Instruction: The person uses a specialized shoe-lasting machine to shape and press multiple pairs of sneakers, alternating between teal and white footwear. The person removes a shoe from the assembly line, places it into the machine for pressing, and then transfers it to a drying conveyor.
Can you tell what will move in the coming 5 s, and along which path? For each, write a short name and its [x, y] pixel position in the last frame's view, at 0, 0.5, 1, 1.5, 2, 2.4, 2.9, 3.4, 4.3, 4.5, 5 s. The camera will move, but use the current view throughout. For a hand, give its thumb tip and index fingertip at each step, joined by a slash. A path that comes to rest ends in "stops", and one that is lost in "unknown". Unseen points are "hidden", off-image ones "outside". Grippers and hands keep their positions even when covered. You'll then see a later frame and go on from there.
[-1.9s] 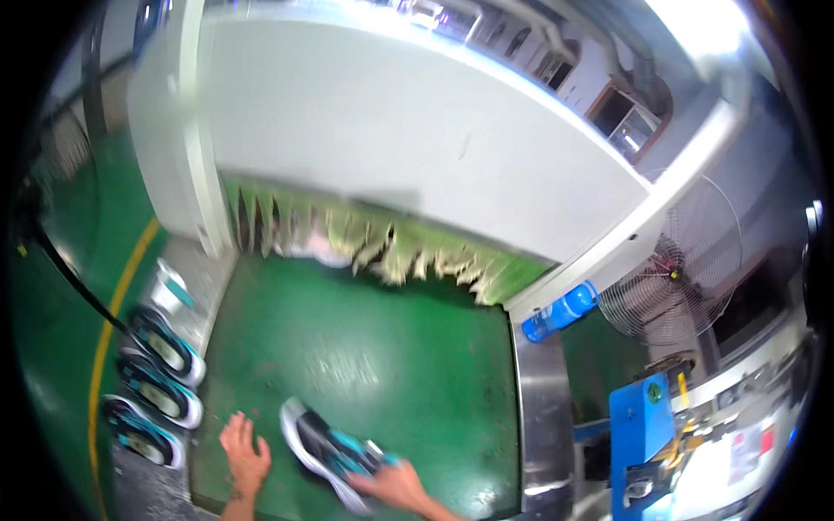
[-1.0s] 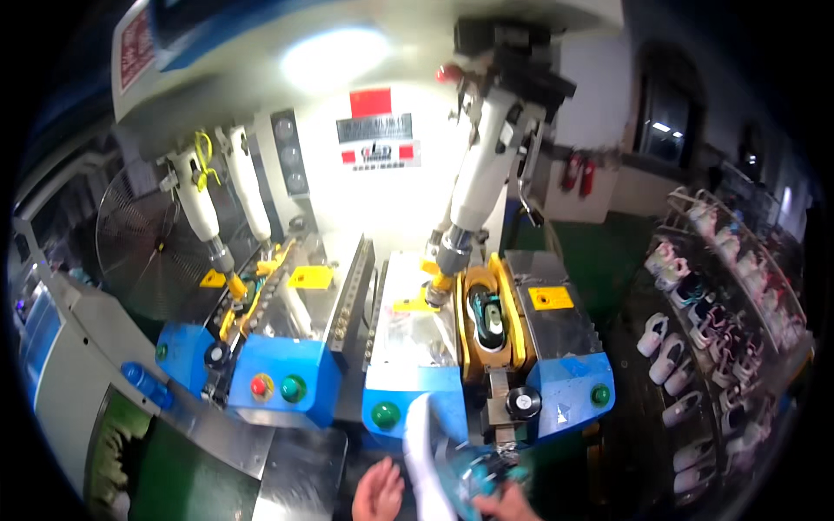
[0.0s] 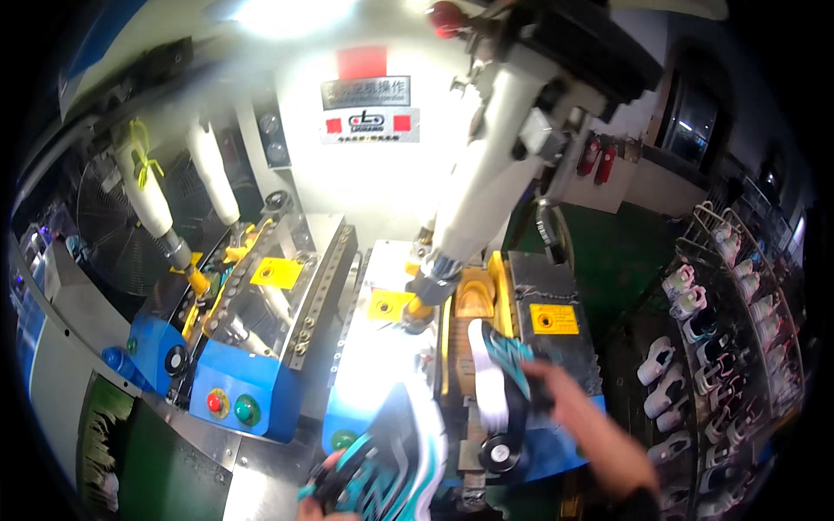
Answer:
black and teal sneaker: [500, 375] [482, 332] [473, 330] stops
black and teal sneaker: [384, 462] [345, 484] [322, 496] [292, 516] outside outside outside outside outside outside outside
black and teal sneaker: [224, 271] [224, 271] [224, 271] [224, 271] [224, 271] [224, 271] [224, 271] [242, 299] outside outside hidden
left hand: [353, 492]/[345, 455] outside outside/[308, 520] outside outside outside [214, 508]/[205, 500] [252, 308]/[241, 303] outside outside outside
right hand: [523, 366]/[509, 371] [477, 337]/[504, 319] [415, 390]/[433, 356] outside/[313, 496] outside outside outside [324, 508]/[334, 500] outside outside outside

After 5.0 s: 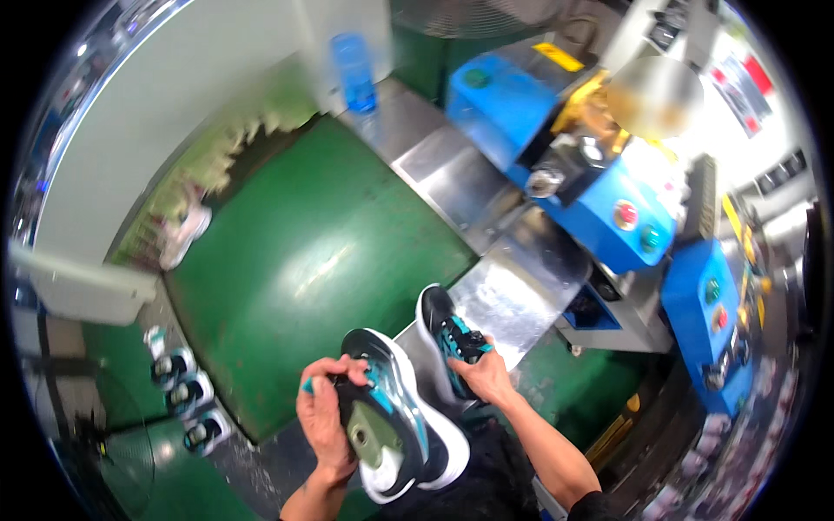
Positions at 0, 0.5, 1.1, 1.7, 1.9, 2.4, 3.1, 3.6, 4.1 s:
black and teal sneaker: [453, 341] outside outside hidden hidden hidden hidden hidden hidden
black and teal sneaker: [384, 414] outside outside hidden hidden hidden hidden hidden hidden
white and pink sneaker: [194, 221] [194, 221] [194, 221] [194, 221] [194, 221] [200, 251] [466, 350] [709, 466] [731, 431]
left hand: [317, 378]/[342, 366] [610, 513]/[617, 492] outside [353, 380]/[350, 370] [281, 361]/[267, 355] [286, 386]/[267, 380] [355, 371]/[336, 321] [562, 410]/[582, 385] [615, 416]/[611, 378]
right hand: [457, 361]/[476, 341] outside outside [483, 449]/[488, 434] [388, 347]/[396, 338] [207, 250]/[213, 221] [478, 399]/[490, 384] [677, 433]/[680, 416] [658, 474]/[661, 413]

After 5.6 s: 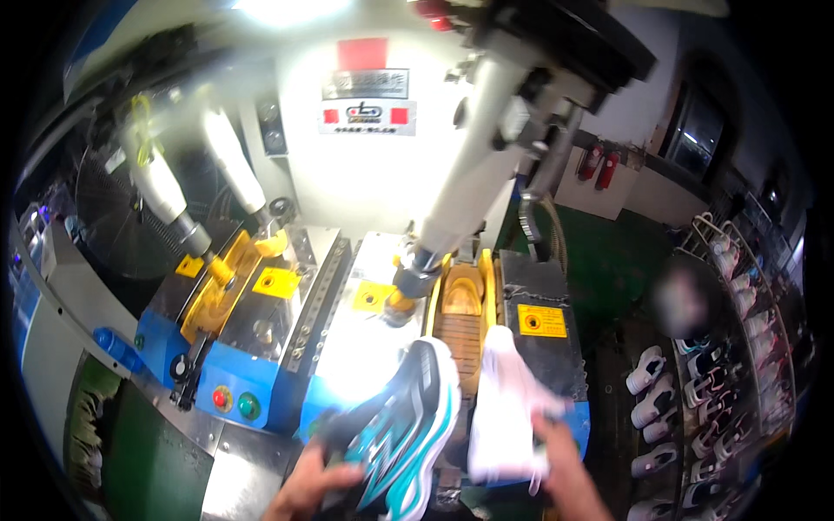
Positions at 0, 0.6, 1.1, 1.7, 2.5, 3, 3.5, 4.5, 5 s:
black and teal sneaker: [394, 432] [321, 475] [290, 490] [227, 518] [215, 507] stops
white and pink sneaker: [511, 410] [465, 326] [397, 325] [397, 325] [397, 325] [397, 325] [397, 325] [397, 325] hidden
black and teal sneaker: hidden hidden hidden hidden hidden [83, 385] [105, 490] outside [93, 278]
left hand: [367, 463]/[361, 421] outside [274, 519]/[284, 516] outside outside outside outside outside/[260, 515] [275, 478]/[262, 464]
right hand: [533, 412]/[524, 408] [461, 336]/[487, 320] [371, 388]/[394, 353] [248, 516]/[241, 502] [129, 486]/[123, 474] [93, 385]/[87, 374] [122, 453]/[128, 447] outside [221, 322]/[236, 327]

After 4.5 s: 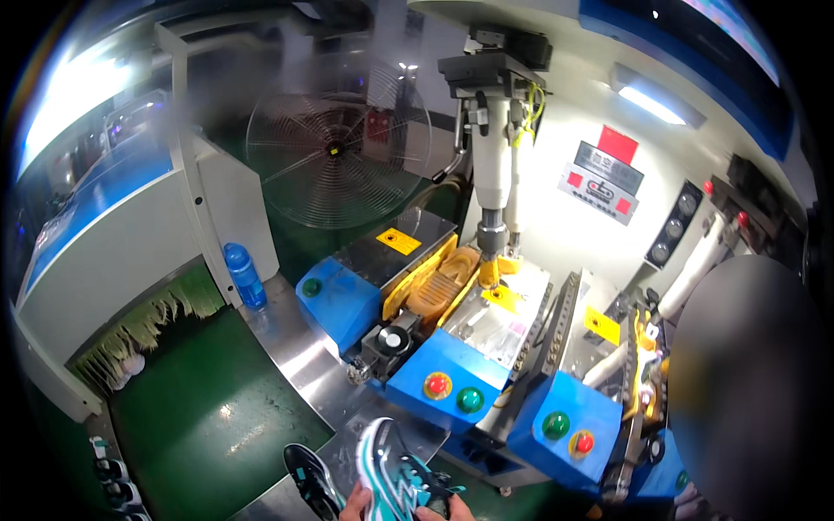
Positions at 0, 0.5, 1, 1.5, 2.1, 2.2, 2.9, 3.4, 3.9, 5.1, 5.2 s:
black and teal sneaker: [314, 479] [314, 479] [314, 479] [314, 479] [314, 479] [322, 483] outside outside hidden hidden hidden
black and teal sneaker: [401, 475] [430, 317] [444, 281] [450, 279] [442, 275] stops
white and pink sneaker: [132, 365] [132, 365] [132, 365] [132, 365] [132, 365] [132, 365] [132, 365] [132, 365] [143, 392] outside [572, 511]
left hand: [362, 490]/[380, 485] [378, 458]/[368, 443] [382, 464]/[372, 452] [384, 457]/[374, 443] [396, 463]/[380, 448] [369, 492]/[334, 480] outside unknown
right hand: [424, 513]/[432, 495] [451, 316]/[448, 323] [447, 277]/[465, 271] [438, 279]/[465, 277] [437, 456]/[453, 423] [418, 519]/[419, 499] outside [196, 466]/[195, 457] [134, 395]/[139, 374] outside outside

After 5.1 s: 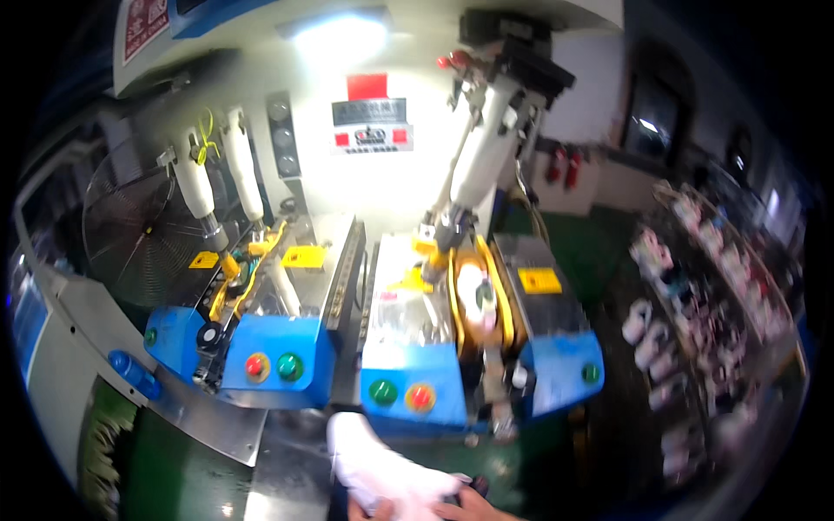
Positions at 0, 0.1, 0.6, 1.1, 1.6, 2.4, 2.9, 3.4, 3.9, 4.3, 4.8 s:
white and pink sneaker: [476, 293] [476, 293] [473, 301] [446, 375] [387, 439] [329, 491] outside [253, 514] hidden hidden hidden
white and pink sneaker: [391, 479] [481, 437] [571, 380] [517, 325] [474, 298] [471, 281] stops
left hand: [379, 508]/[372, 487] [448, 464]/[421, 436] [476, 307]/[453, 289] [427, 416]/[409, 396] [350, 513]/[341, 509] outside/[318, 516] outside outside outside outside outside
right hand: [434, 513]/[427, 493] [503, 475]/[503, 461] [582, 433]/[580, 420] [531, 317]/[518, 322] [468, 302]/[484, 291] [343, 393]/[341, 364] outside [257, 513]/[264, 511] [142, 481]/[132, 479] [118, 432]/[110, 426] [183, 520]/[182, 495]

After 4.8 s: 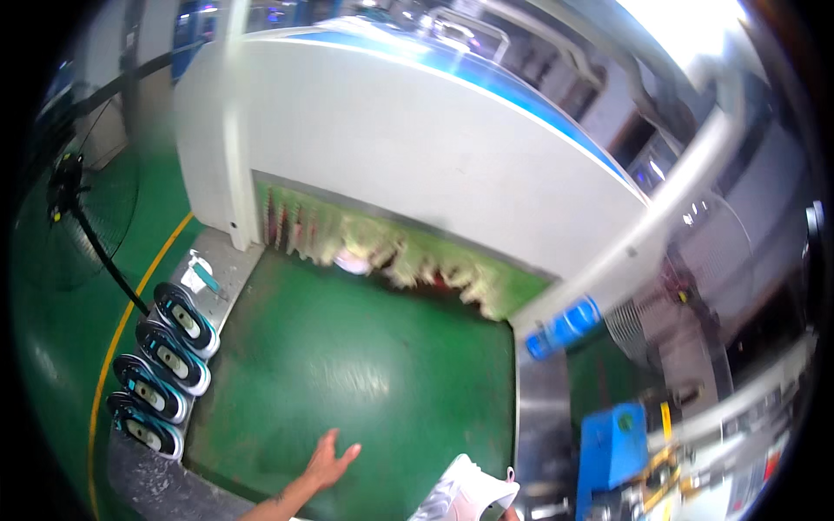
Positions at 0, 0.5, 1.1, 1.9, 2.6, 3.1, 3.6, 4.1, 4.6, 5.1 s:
black and teal sneaker: [670, 471] [670, 471] [670, 471] [577, 420] [512, 501] [567, 519] outside hidden hidden hidden
white and pink sneaker: [463, 492] outside outside [659, 479] [651, 474] [666, 469] [677, 464] [652, 469] [662, 465] [681, 469]
metal adjustment knob: [612, 507] [612, 507] [612, 507] [612, 507] [612, 507] [611, 506] [611, 505] [608, 508] [617, 506] [632, 502]
left hand: [357, 455]/[345, 445] outside [643, 476]/[645, 458] [547, 441]/[543, 425] outside/[480, 507] outside/[564, 503] [578, 516]/[580, 501] [581, 520]/[578, 501] [585, 518]/[586, 499] [598, 519]/[596, 493]
right hand: outside/[484, 497] outside outside [667, 479]/[663, 478] [659, 460]/[666, 463] [670, 457]/[681, 459] [619, 482]/[631, 464] [648, 463]/[659, 473] [658, 463]/[669, 466] [625, 492]/[631, 474]

